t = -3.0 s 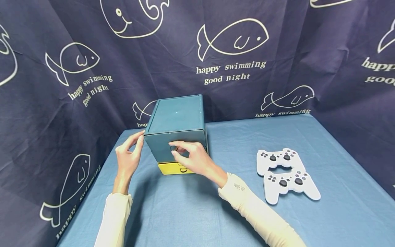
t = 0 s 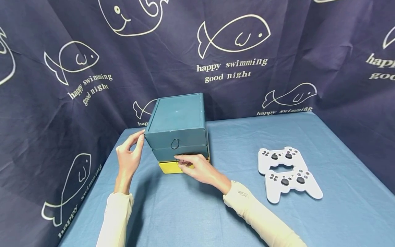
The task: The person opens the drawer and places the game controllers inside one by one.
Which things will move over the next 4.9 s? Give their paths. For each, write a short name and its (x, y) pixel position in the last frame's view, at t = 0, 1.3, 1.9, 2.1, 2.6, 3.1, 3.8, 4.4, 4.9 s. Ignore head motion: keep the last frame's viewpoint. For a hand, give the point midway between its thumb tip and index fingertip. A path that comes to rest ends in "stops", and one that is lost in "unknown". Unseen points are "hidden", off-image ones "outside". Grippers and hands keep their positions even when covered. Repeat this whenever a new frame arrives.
teal plastic drawer with loop pull: (179, 152) (180, 155) (180, 159) (180, 161) (179, 165) (179, 169) (178, 176) (178, 182) (178, 185)
right hand: (180, 163) (179, 167) (179, 172) (180, 174) (179, 179) (179, 184) (179, 191) (178, 198) (178, 202)

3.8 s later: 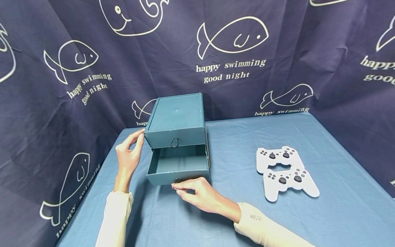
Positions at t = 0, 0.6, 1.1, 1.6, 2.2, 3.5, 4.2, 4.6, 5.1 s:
teal plastic drawer with loop pull: (178, 174) (177, 181) (177, 184) (177, 187) stops
right hand: (179, 189) (178, 197) (177, 201) (177, 204) (177, 205) (270, 156) (304, 151) (302, 153) (297, 155)

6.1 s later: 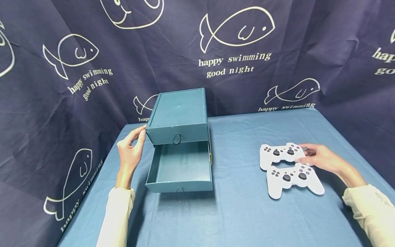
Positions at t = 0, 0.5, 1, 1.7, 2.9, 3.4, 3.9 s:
white game controller: (283, 152) (282, 150) (282, 147) (283, 143) (271, 146) (258, 150) (246, 151)
right hand: (302, 154) (301, 152) (303, 150) (304, 147) (293, 150) (280, 154) (269, 153)

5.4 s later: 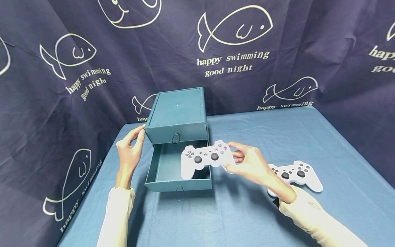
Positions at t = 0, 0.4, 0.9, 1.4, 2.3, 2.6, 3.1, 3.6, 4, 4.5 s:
white game controller: (206, 155) (199, 155) (196, 156) (193, 157) (188, 160) (187, 159) (183, 160) (180, 160) (179, 167) (179, 167)
right hand: (230, 156) (224, 155) (219, 156) (215, 155) (208, 155) (205, 156) (201, 157) (199, 157) (202, 155) (200, 158)

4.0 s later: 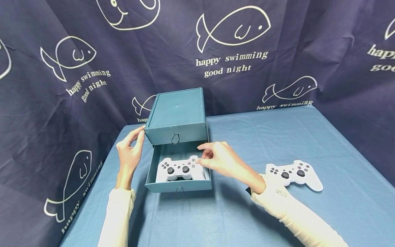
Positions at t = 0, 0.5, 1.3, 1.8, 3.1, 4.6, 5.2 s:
right hand: (202, 155) (199, 158) (188, 192) (186, 199) (177, 199) stops

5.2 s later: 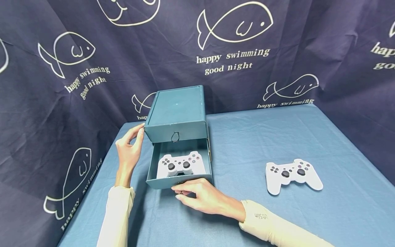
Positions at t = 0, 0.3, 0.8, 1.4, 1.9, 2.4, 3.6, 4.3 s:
teal plastic drawer with loop pull: (178, 180) (178, 178) (179, 175) (179, 169) (179, 164) (179, 159) (180, 152) (180, 150)
right hand: (178, 196) (178, 194) (178, 189) (177, 181) (176, 176) (178, 170) (178, 163) (178, 160)

